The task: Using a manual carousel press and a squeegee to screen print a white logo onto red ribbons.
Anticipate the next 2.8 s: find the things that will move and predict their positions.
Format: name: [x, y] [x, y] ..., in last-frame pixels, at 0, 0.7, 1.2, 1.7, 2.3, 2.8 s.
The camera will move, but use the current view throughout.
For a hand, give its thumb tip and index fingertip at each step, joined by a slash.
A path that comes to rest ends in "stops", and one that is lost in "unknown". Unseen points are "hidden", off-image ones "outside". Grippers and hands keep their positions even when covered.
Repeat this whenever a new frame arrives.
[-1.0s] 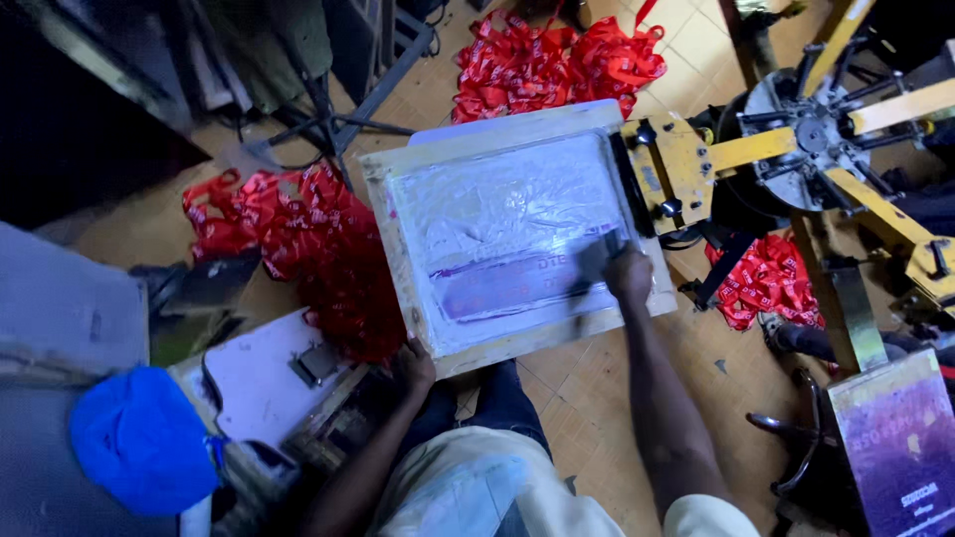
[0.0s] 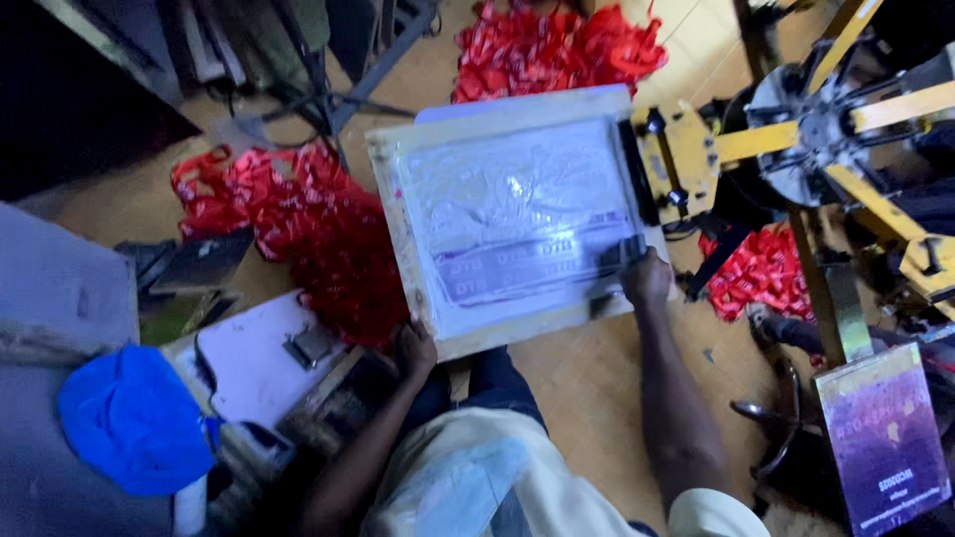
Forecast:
small dark squeegee: [630, 258] [554, 262] [600, 253] [448, 293] [628, 206] [652, 208]
right hand: [628, 271]/[642, 261] [567, 271]/[570, 272] [609, 252]/[626, 247] [465, 302]/[468, 288] [628, 206]/[641, 201] [607, 231]/[622, 212]

